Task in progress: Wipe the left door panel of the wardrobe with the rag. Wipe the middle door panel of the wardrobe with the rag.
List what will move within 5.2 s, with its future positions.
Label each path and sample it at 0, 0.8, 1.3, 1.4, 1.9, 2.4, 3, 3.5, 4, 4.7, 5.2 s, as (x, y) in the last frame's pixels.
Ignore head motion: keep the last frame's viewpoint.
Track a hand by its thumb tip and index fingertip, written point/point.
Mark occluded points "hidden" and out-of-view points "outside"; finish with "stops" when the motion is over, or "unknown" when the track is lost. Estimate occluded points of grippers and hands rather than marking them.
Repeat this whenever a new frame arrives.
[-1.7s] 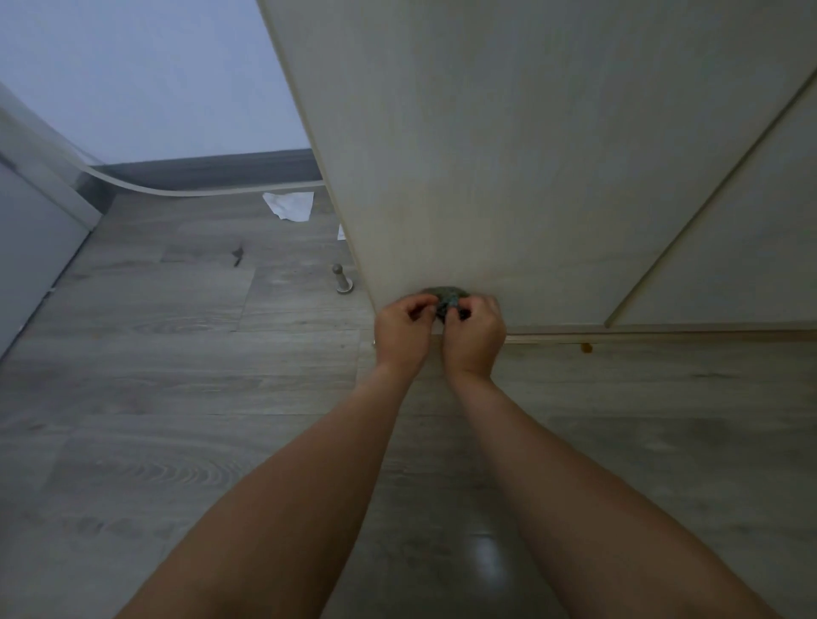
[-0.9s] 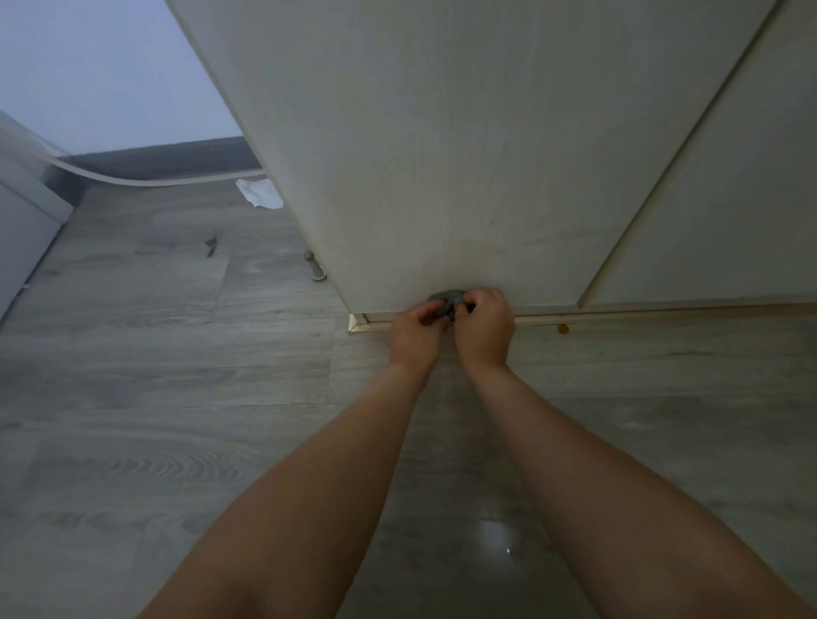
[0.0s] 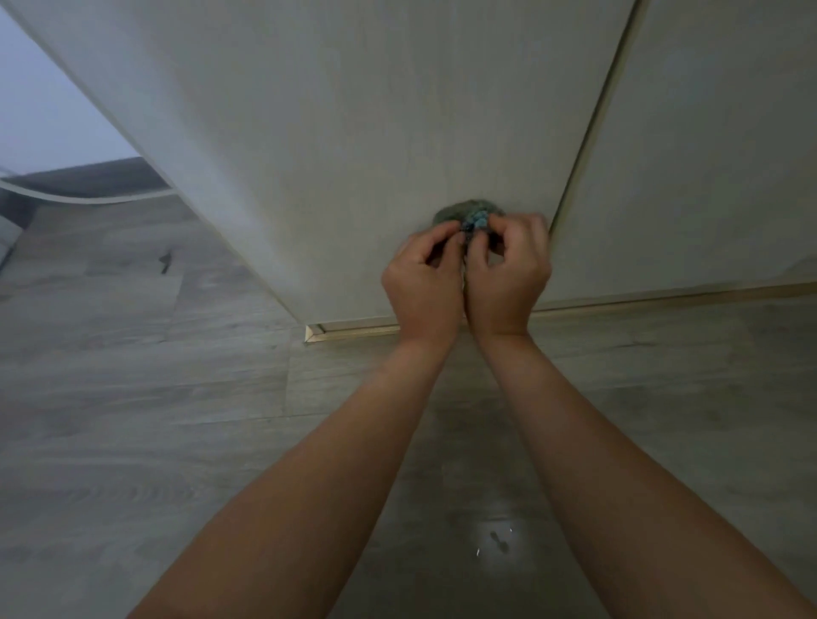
gray-green rag: (470, 219) (505, 290) (466, 298) (460, 300) (492, 248) (501, 281) hidden hidden hidden hidden hidden
left hand: (455, 238)/(456, 223) (493, 310)/(501, 290) (453, 321)/(458, 302) (451, 325)/(455, 303) (473, 267)/(477, 254) (491, 283)/(484, 275) unknown
right hand: (492, 229)/(493, 225) (521, 294)/(519, 294) (481, 304)/(480, 297) (478, 305)/(476, 294) (506, 257)/(508, 247) (521, 264)/(521, 264) unknown

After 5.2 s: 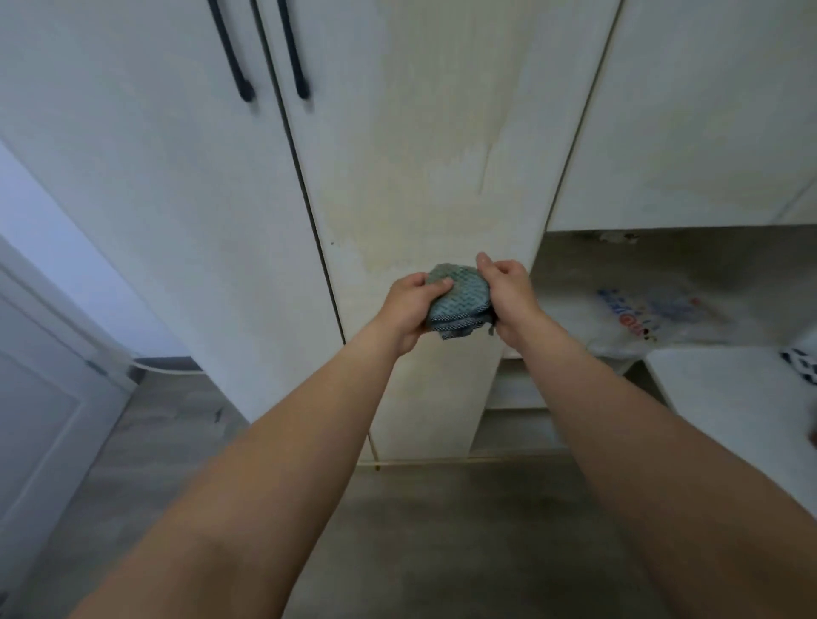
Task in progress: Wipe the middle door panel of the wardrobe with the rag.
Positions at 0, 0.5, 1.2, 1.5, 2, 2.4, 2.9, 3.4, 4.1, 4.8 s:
gray-green rag: (460, 300) outside hidden hidden hidden hidden hidden hidden hidden hidden
left hand: (452, 283)/(452, 287) outside unknown
right hand: (479, 253)/(480, 272) outside unknown

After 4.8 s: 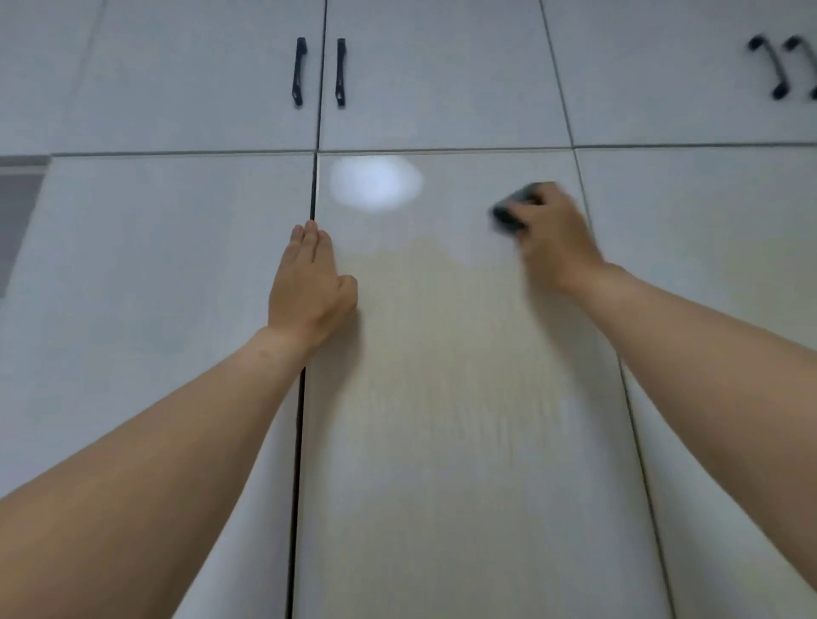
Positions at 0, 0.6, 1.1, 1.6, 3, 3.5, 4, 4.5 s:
gray-green rag: (517, 209) (365, 216) (398, 213) (512, 249) (345, 295) (458, 296) (456, 334) (466, 390)
left hand: (335, 276)/(317, 231) (306, 327)/(303, 284) (280, 329)/(295, 285) (340, 351)/(325, 305) (289, 395)/(292, 332) (312, 390)/(296, 335) (350, 396)/(314, 352) (349, 402)/(313, 346)
right hand: (524, 224)/(514, 210) (365, 227)/(368, 218) (406, 227)/(402, 208) (516, 259)/(519, 251) (352, 303)/(351, 293) (461, 312)/(458, 310) (454, 345)/(457, 329) (484, 406)/(473, 379)

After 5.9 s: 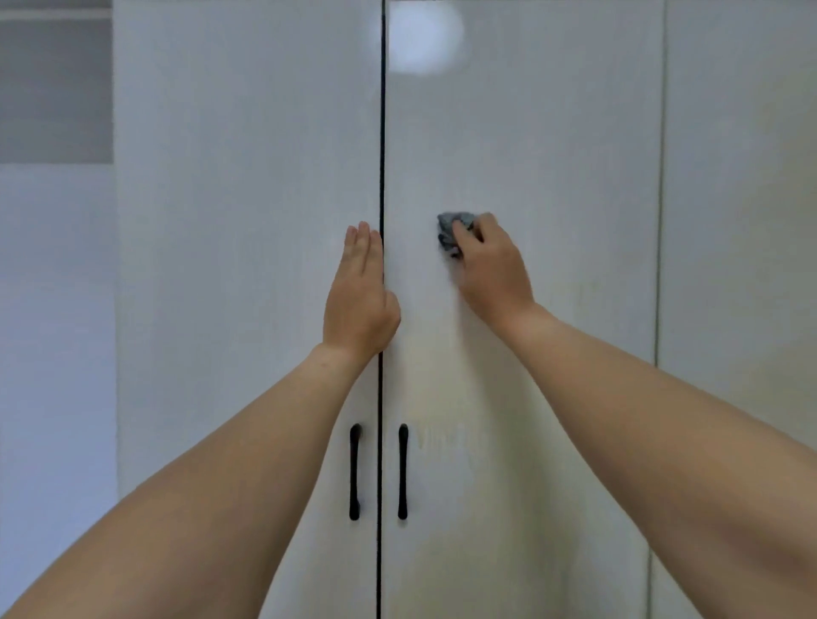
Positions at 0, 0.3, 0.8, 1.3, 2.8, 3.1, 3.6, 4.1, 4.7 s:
gray-green rag: (457, 232) (428, 296) (611, 246) (611, 294) (481, 292) (587, 268) (595, 313) (519, 388) (381, 339)
left hand: (370, 291)/(365, 233) (389, 303)/(370, 252) (450, 299)/(401, 253) (402, 308)/(381, 261) (421, 365)/(395, 306) (433, 365)/(400, 307) (434, 366)/(404, 306) (430, 378)/(397, 312) (411, 433)/(356, 368)
right hand: (466, 256)/(458, 230) (445, 316)/(427, 292) (612, 268)/(620, 242) (591, 298)/(607, 286) (481, 307)/(479, 275) (585, 282)/(597, 260) (597, 333)/(605, 306) (542, 403)/(526, 385) (385, 343)/(386, 337)

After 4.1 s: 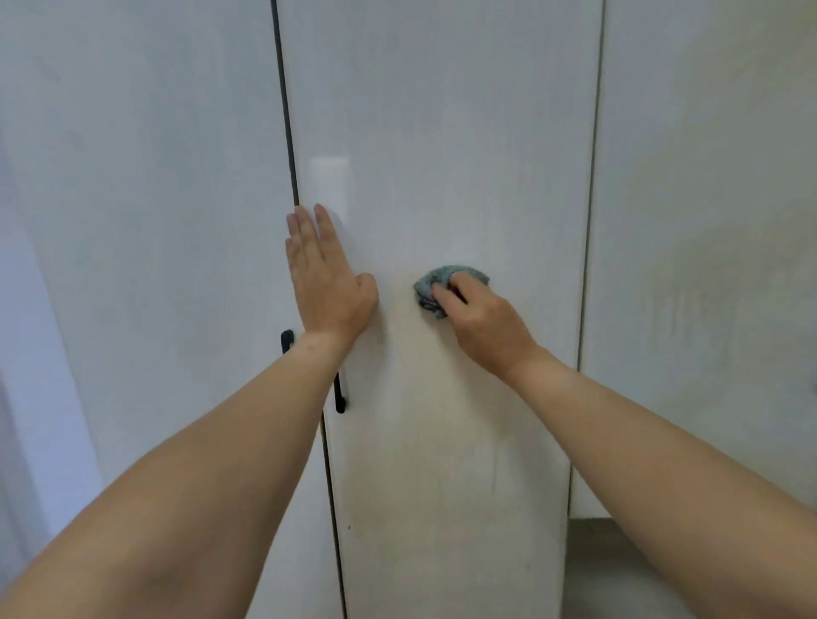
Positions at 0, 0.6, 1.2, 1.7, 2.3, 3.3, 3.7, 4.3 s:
gray-green rag: (444, 286) (295, 242) (364, 324) (459, 298) (492, 323) (312, 317) (376, 322) (448, 367)
left hand: (350, 279)/(310, 212) (340, 335)/(279, 275) (336, 345)/(299, 301) (403, 341)/(350, 294) (385, 348)/(346, 295) (292, 397)/(255, 341) (325, 393)/(298, 331) (376, 415)/(331, 354)
right hand: (466, 299)/(451, 282) (298, 245)/(301, 239) (376, 336)/(367, 324) (468, 314)/(465, 300) (499, 340)/(496, 323) (328, 346)/(312, 332) (386, 342)/(380, 329) (452, 385)/(453, 370)

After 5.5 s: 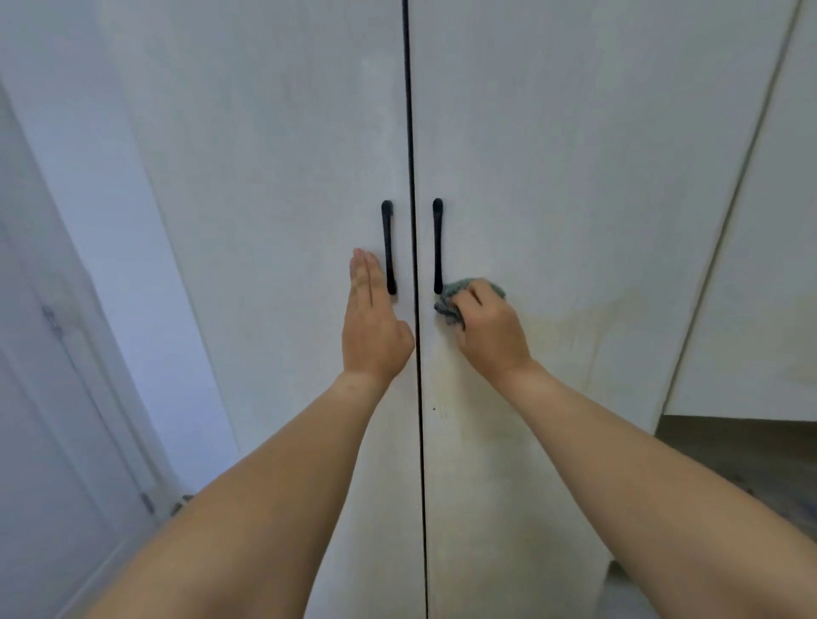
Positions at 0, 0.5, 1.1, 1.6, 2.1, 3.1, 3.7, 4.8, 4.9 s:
gray-green rag: (460, 297) (415, 317) (480, 327) (594, 267) (629, 296) (431, 364) (456, 327) (622, 398) (654, 358)
left hand: (385, 322)/(365, 258) (357, 326)/(333, 264) (445, 345)/(436, 279) (501, 340)/(436, 277) (540, 326)/(438, 280) (394, 370)/(383, 312) (404, 389)/(389, 328) (485, 380)/(423, 338) (485, 380)/(423, 338)
right hand: (468, 314)/(462, 305) (425, 332)/(421, 325) (487, 339)/(487, 332) (599, 295)/(603, 279) (628, 309)/(634, 294) (443, 374)/(437, 364) (464, 347)/(459, 337) (629, 417)/(638, 398) (662, 376)/(666, 361)

